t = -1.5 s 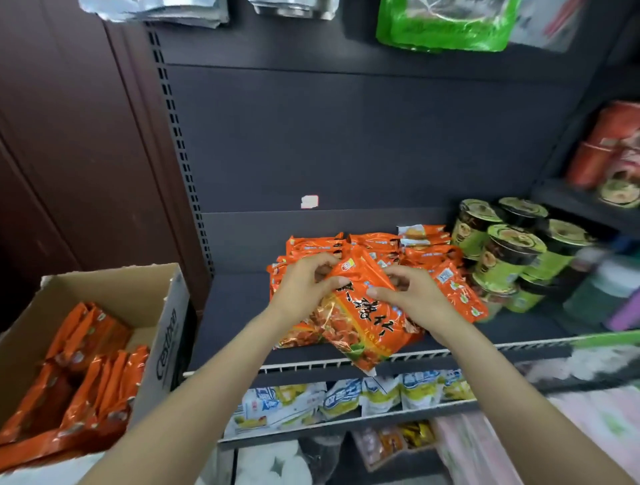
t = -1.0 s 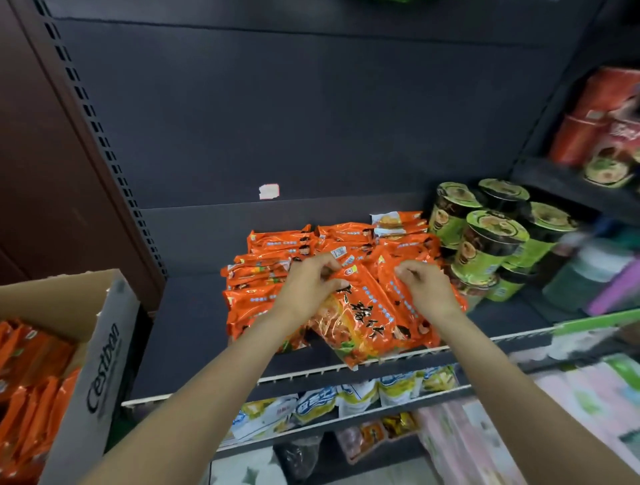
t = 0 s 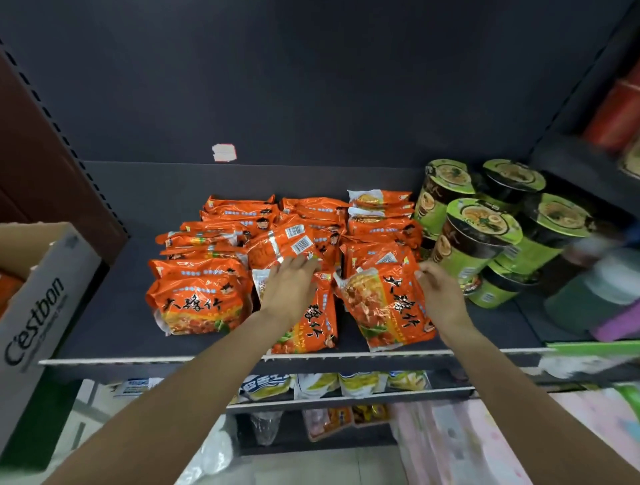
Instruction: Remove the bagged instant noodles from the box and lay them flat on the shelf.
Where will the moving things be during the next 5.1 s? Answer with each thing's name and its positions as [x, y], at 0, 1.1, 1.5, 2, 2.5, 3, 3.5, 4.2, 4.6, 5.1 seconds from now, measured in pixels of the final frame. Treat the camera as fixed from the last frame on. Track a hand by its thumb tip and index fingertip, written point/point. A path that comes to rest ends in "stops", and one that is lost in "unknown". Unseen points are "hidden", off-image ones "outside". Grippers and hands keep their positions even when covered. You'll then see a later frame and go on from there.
orange instant noodle bag: [302, 316] [293, 304] [298, 318] [321, 299] stops
orange instant noodle bag: [388, 305] [377, 309] [403, 302] [403, 302] hidden hidden hidden hidden hidden hidden
bunch of orange instant noodle bags: outside outside outside outside outside outside [2, 288] outside [24, 211] [145, 218]
left hand: [313, 276]/[320, 259] [371, 305]/[365, 267] [272, 276]/[270, 261] outside outside outside outside outside outside [103, 202]/[94, 188]
right hand: [417, 269]/[406, 278] [402, 330]/[416, 277] [301, 283]/[296, 261] outside outside outside outside outside outside [148, 188]/[138, 187]

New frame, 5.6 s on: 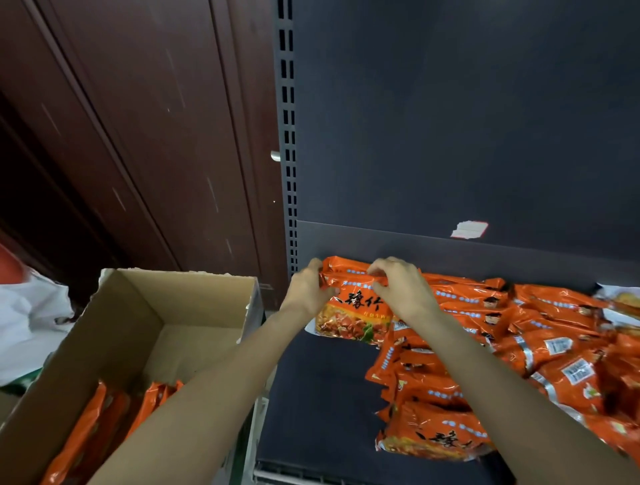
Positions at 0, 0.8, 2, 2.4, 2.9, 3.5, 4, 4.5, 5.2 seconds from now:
orange instant noodle bag: [80, 435] [80, 435] [95, 395] [72, 417] [71, 411] [99, 353] [264, 302] [320, 326] [325, 325]
orange instant noodle bag: [130, 438] [130, 438] [130, 438] [130, 438] [143, 435] [100, 382] [314, 320] [361, 315] [362, 310]
left hand: [336, 289]/[324, 268] [23, 376]/[30, 335] [38, 378]/[56, 339] [23, 374]/[36, 371] [24, 385]/[41, 379] [34, 302]/[46, 301] [236, 237]/[255, 237] [314, 282]/[322, 279] [328, 280]/[334, 277]
right hand: [374, 278]/[367, 267] [119, 365]/[122, 346] [70, 391]/[53, 399] [123, 377]/[137, 367] [162, 387]/[167, 384] [143, 317]/[126, 325] [332, 263]/[320, 262] [357, 282]/[353, 280] [351, 290]/[341, 279]

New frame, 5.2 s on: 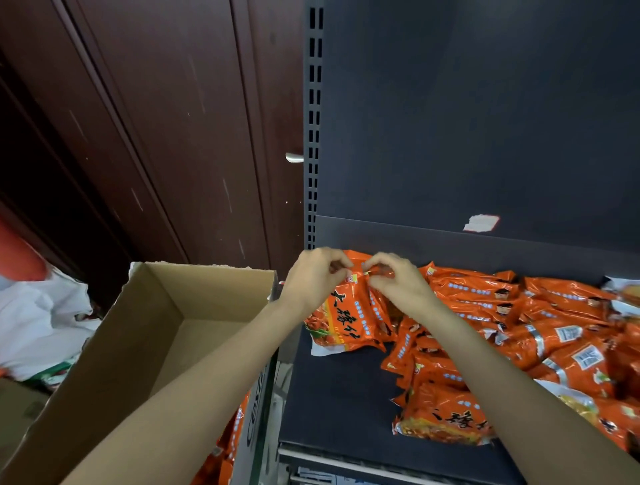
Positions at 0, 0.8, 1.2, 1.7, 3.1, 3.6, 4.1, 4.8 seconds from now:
orange instant noodle bag: [342, 315] [362, 314] [356, 321] [363, 307] stops
orange instant noodle bag: [378, 300] [387, 283] [361, 279] [372, 277] stops
orange instant noodle bag: [174, 432] [174, 432] [174, 432] [174, 432] [158, 422] [147, 415] [87, 362] [255, 322]
orange instant noodle bag: [191, 421] [191, 421] [191, 421] [191, 421] [194, 418] [214, 407] [195, 365] [349, 328]
left hand: [347, 270]/[353, 267] [344, 295]/[335, 274] [336, 301]/[332, 275] [185, 349]/[192, 331] [148, 406]/[155, 384] [134, 394]/[140, 371] [79, 347]/[84, 322] [237, 286]/[255, 261]
right hand: [369, 280]/[359, 269] [397, 302]/[386, 271] [374, 294]/[371, 259] [226, 372]/[233, 338] [175, 407]/[178, 371] [207, 415]/[218, 375] [197, 349]/[186, 350] [361, 308]/[352, 298]

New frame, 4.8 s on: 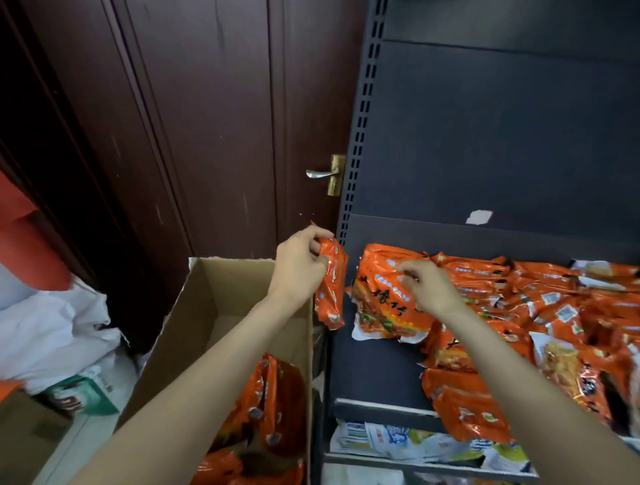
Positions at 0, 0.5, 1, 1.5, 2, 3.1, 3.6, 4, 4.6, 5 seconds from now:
orange instant noodle bag: [331, 282] [357, 315] [384, 326] [390, 331] [393, 315] stops
orange instant noodle bag: [390, 295] [389, 312] [392, 290] stops
orange instant noodle bag: [255, 395] [255, 395] [255, 395] [255, 395] [255, 395] [256, 379] [222, 312] [289, 303] [342, 336] [369, 352]
orange instant noodle bag: [283, 402] [283, 402] [283, 402] [283, 402] [283, 402] [265, 368] [263, 304] [355, 302] [391, 349] [408, 359]
left hand: [320, 254]/[334, 235] [348, 289]/[351, 275] [363, 298]/[362, 274] [362, 309]/[359, 287] [212, 352]/[216, 333] [243, 371]/[244, 375] [215, 299]/[211, 303] [276, 274]/[276, 282] [327, 310]/[331, 317] [356, 343]/[359, 349]
right hand: [402, 275]/[393, 270] [396, 285]/[386, 265] [414, 314]/[391, 297] [397, 303]/[385, 282] [260, 345]/[257, 322] [274, 360]/[276, 357] [289, 290]/[276, 289] [385, 282]/[372, 273] [401, 325]/[383, 321] [408, 355]/[403, 341]

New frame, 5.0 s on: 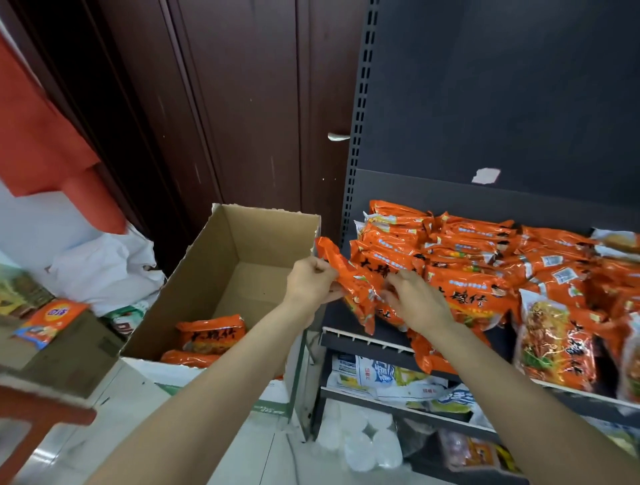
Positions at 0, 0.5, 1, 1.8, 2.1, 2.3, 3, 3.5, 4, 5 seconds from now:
orange instant noodle bag: [348, 283] [337, 289] [372, 303] [367, 306] [374, 310] stops
orange instant noodle bag: [390, 300] [377, 292] [381, 276] [381, 276] [381, 276] [381, 276] [381, 276] [381, 276] [381, 276] hidden
orange instant noodle bag: [212, 333] [212, 333] [212, 333] [212, 333] [212, 333] [212, 333] [206, 332] [203, 336] [213, 293] [411, 320]
orange instant noodle bag: hidden hidden hidden hidden hidden hidden [203, 348] [204, 348] [218, 280] [503, 311]
left hand: [334, 270]/[333, 273] [320, 273]/[320, 277] [351, 274]/[349, 274] [336, 284]/[337, 267] [236, 287]/[238, 273] [169, 299]/[169, 277] [159, 311]/[166, 277] [157, 310]/[164, 277] [186, 281]/[193, 259] [411, 281]/[404, 274]
right hand: [386, 292]/[385, 281] [408, 301]/[392, 269] [391, 299]/[384, 275] [369, 302]/[372, 280] [281, 297]/[278, 281] [229, 313]/[230, 294] [211, 340]/[229, 323] [217, 333]/[224, 330] [233, 281]/[232, 288] [532, 301]/[528, 304]

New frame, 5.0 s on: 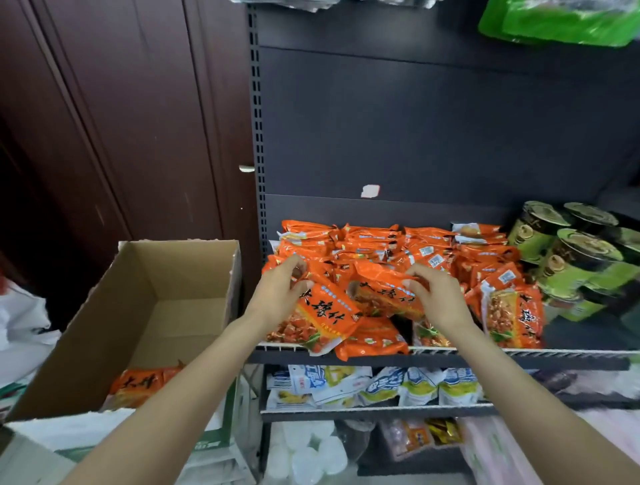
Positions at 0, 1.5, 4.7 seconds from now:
orange instant noodle bag: [318, 312] [347, 299] [373, 317]
orange instant noodle bag: [385, 290] [389, 309] [389, 309]
left hand: [313, 279]/[307, 274] [334, 261]/[320, 266] [418, 277]/[415, 289]
right hand: [404, 279]/[401, 281] [400, 285]/[392, 271] [442, 319]/[443, 281]

